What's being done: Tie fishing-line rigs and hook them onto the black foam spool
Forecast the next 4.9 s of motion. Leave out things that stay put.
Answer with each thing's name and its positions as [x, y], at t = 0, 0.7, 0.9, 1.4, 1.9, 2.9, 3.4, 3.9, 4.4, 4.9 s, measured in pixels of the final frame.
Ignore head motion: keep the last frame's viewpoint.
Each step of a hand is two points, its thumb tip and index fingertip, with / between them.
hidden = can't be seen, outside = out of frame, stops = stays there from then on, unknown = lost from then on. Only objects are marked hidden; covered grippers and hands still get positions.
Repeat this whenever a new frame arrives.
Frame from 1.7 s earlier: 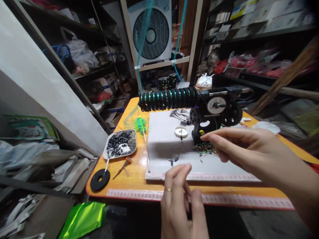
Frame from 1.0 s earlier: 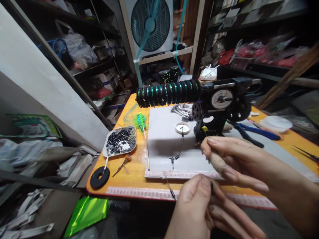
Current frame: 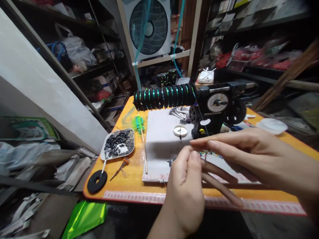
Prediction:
fishing-line rig with black fittings: [205, 159] [201, 156] [207, 176] [205, 199] [212, 203] [202, 197] [212, 194] [208, 179] [207, 184] [204, 177]
left hand: [198, 149]/[217, 152] [212, 155]/[213, 177] [204, 164]/[220, 188] [199, 178]/[225, 203] [201, 186]/[234, 211] [188, 197]/[203, 195] [192, 181]/[195, 169] [201, 148]/[210, 161] [203, 165]/[214, 181] [193, 173]/[207, 186]
right hand: [209, 147]/[192, 149] [199, 126]/[213, 147] [198, 127]/[213, 145] [199, 128]/[215, 148] [202, 126]/[219, 147] [198, 186]/[197, 191] [206, 189]/[207, 198] [212, 124]/[198, 136] [195, 125]/[209, 145] [198, 171]/[202, 176]

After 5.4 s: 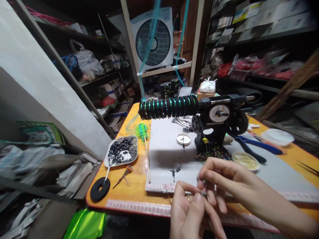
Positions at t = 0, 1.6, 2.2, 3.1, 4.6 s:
left hand: [189, 189]/[197, 198] [164, 90]/[164, 94] [170, 91]/[169, 98] [168, 93]/[171, 98] [167, 95]/[183, 96]
right hand: [201, 175]/[203, 187] [178, 89]/[183, 96] [173, 105]/[176, 104] unknown

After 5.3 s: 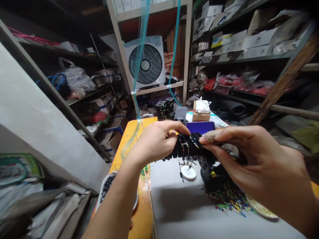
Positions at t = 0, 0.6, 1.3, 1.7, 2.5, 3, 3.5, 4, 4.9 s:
black foam spool roll: [179, 146] [177, 146] [172, 149] [172, 149] [171, 150] [170, 150] [180, 146] [185, 146] [179, 147]
small colored-head pin: [200, 140] [195, 143] [190, 135] [190, 137] hidden hidden hidden hidden hidden
left hand: [170, 136]/[190, 137] [172, 136]/[190, 135] [171, 134]/[187, 134] [170, 134]/[187, 135] [167, 130]/[177, 135] [167, 132]/[179, 136] [175, 140]/[187, 133] [172, 160]/[193, 134] [170, 155]/[186, 135]
right hand: [210, 145]/[212, 140] [212, 149]/[210, 152] [202, 135]/[206, 136] [203, 136]/[204, 141] [192, 139]/[176, 145] [191, 146]/[186, 145] [209, 154]/[199, 134] [200, 135]/[190, 136] [206, 197]/[200, 190]

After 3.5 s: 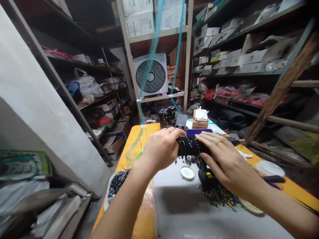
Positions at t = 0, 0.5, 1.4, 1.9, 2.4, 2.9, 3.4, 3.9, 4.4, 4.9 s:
small colored-head pin: hidden hidden hidden hidden hidden [208, 177] [201, 141] [201, 143] [201, 145] [201, 147]
left hand: [176, 141]/[186, 136] [173, 157]/[190, 137] [172, 154]/[185, 137] [195, 154]/[185, 141] [196, 151]/[199, 136] [195, 146]/[197, 138] [196, 145]/[198, 137] [195, 143]/[197, 137] [189, 141]/[197, 138] [188, 140]/[197, 138]
right hand: [203, 153]/[196, 137] [196, 138]/[189, 139] [203, 194]/[198, 188] [206, 198]/[201, 197] [197, 199]/[194, 203] [214, 178]/[211, 179] [205, 142]/[203, 143] [206, 145]/[203, 145] [207, 149]/[203, 149] [205, 151]/[202, 149]

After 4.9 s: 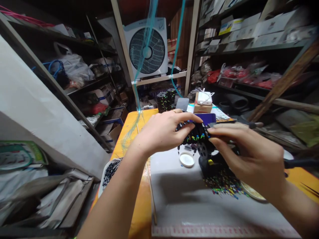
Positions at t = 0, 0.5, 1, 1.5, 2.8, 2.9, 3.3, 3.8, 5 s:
black foam spool roll: [181, 134] [180, 134] [181, 134] [178, 134] [175, 135] [174, 135] [173, 136] stops
left hand: [192, 125]/[202, 122] [191, 125]/[201, 122] [182, 116]/[198, 114] [175, 151]/[185, 120] [170, 142]/[179, 123] [170, 142]/[179, 124] [170, 141]/[179, 123] [170, 141]/[178, 123] [172, 143]/[179, 124]
right hand: [213, 138]/[210, 135] [208, 138]/[212, 136] [207, 183]/[206, 185] [209, 187]/[207, 188] [194, 131]/[193, 128] [193, 131]/[193, 128] [192, 132]/[192, 129] [191, 134]/[186, 135] [193, 138]/[185, 134]

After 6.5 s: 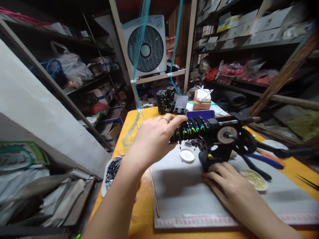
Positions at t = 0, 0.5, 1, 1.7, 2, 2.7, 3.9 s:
small colored-head pin: hidden [208, 142] [188, 122] [189, 125] [189, 125] hidden hidden
left hand: [174, 138]/[184, 120] [174, 140]/[184, 119] [175, 141]/[183, 120] [174, 140]/[183, 120] [175, 141]/[182, 120] [174, 141]/[184, 118] [177, 143]/[178, 121]
right hand: [208, 177]/[205, 179] [216, 146]/[211, 145] [195, 122]/[191, 122] [194, 126]/[191, 126] [194, 128]/[190, 128] [206, 153]/[194, 143] [225, 156]/[224, 151]

